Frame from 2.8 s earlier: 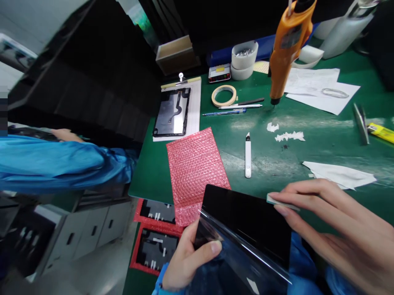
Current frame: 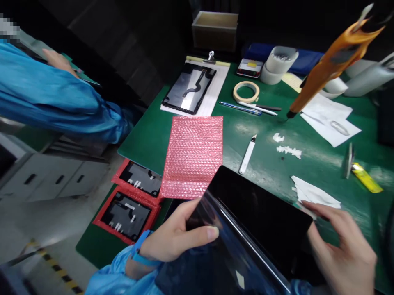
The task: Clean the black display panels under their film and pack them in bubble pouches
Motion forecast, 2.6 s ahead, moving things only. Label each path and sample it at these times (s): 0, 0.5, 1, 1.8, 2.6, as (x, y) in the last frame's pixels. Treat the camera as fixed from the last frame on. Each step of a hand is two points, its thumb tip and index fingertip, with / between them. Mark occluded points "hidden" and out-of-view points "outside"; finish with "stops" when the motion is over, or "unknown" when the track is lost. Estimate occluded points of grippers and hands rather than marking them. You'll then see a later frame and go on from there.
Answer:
black display panel with clear film: (246, 239) (244, 239) (238, 231) (235, 226) (233, 229)
small teal and white block: (306, 210) (297, 208) (290, 207) stops
white cleaning wipe: (314, 194) (314, 194) (315, 193) (297, 222) (281, 226)
left hand: (223, 228)/(221, 222) (224, 226)/(219, 221) (225, 215)/(221, 208) (221, 217)/(212, 209) (217, 221)/(209, 208)
right hand: (304, 213)/(299, 205) (301, 216)/(292, 208) (307, 200)/(306, 197) (296, 204)/(295, 216) (277, 201)/(266, 203)

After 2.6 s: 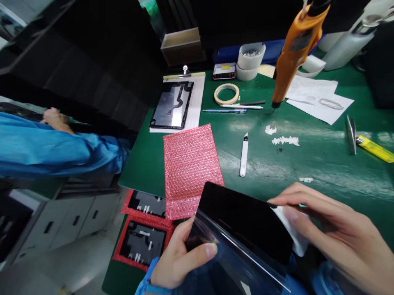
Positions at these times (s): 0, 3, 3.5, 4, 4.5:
black display panel with clear film: (239, 244) (256, 249) (256, 246) (258, 249) (249, 241)
white cleaning wipe: (292, 228) (308, 222) (311, 233) (310, 225) (307, 239)
right hand: (277, 203)/(268, 207) (297, 201)/(293, 219) (295, 214)/(292, 212) (309, 205)/(296, 230) (290, 217)/(274, 191)

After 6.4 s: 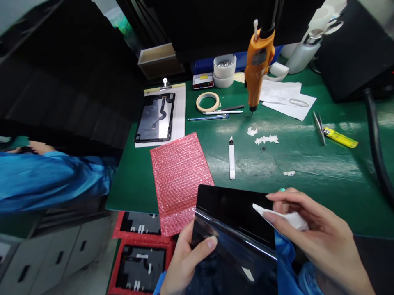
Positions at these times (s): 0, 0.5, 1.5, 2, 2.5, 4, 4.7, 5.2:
black display panel with clear film: (234, 244) (235, 245) (235, 244) (236, 244) (238, 247) (238, 243) (238, 247) (242, 249)
white cleaning wipe: (283, 218) (279, 207) (299, 222) (286, 232) (281, 210) (278, 217) (280, 212) (284, 214)
left hand: (220, 231)/(217, 226) (224, 233)/(216, 228) (221, 232)/(217, 227) (222, 235)/(219, 229) (224, 238)/(218, 231) (223, 234)/(218, 228) (220, 239)/(215, 225) (227, 238)/(221, 229)
right hand: (263, 209)/(267, 200) (269, 191)/(265, 204) (287, 201)/(291, 202) (268, 217)/(267, 193) (272, 193)/(268, 203) (267, 200)/(269, 208) (273, 195)/(287, 223) (277, 198)/(286, 224)

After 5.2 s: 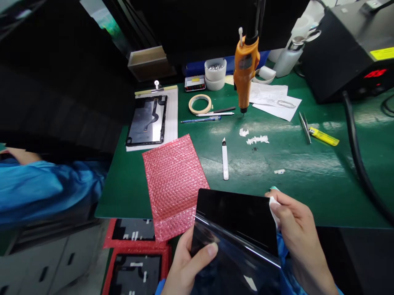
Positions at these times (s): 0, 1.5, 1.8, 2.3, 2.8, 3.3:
white cleaning wipe: (275, 211) (271, 209) (272, 208) (272, 214) (272, 207) (270, 229)
right hand: (267, 196)/(277, 220) (262, 195)/(275, 218) (261, 193)/(275, 216) (263, 208)/(266, 210) (269, 190)/(281, 220) (257, 223)/(254, 202)

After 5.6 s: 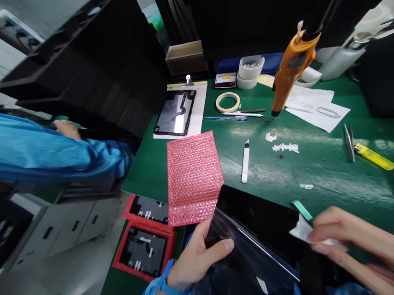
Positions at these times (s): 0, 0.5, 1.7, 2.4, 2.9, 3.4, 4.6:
black display panel with clear film: (249, 250) (254, 257) (258, 264) (252, 264) (251, 265) (247, 264) (243, 257)
white cleaning wipe: hidden (297, 225) (291, 232) (270, 217) (257, 213) (254, 208) (262, 224)
left hand: (234, 238)/(231, 216) (240, 246)/(239, 223) (244, 251)/(247, 231) (241, 250)/(241, 237) (248, 250)/(247, 236) (241, 244)/(240, 231) (238, 248)/(242, 227)

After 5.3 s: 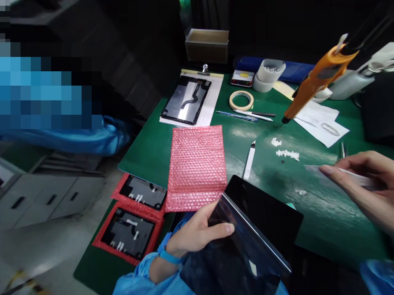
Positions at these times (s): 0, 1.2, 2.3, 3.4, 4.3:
black display panel with clear film: (244, 243) (246, 252) (240, 247) (244, 253) (249, 254)
white cleaning wipe: (339, 175) (277, 217) (285, 231) (276, 229) (256, 210)
left hand: (242, 226)/(238, 219) (245, 236)/(241, 228) (239, 234)/(235, 224) (244, 252)/(243, 236) (238, 258)/(241, 235)
right hand: (322, 173)/(334, 175) (293, 220)/(260, 209) (297, 242)/(258, 221) (294, 239)/(259, 225) (278, 223)/(249, 213)

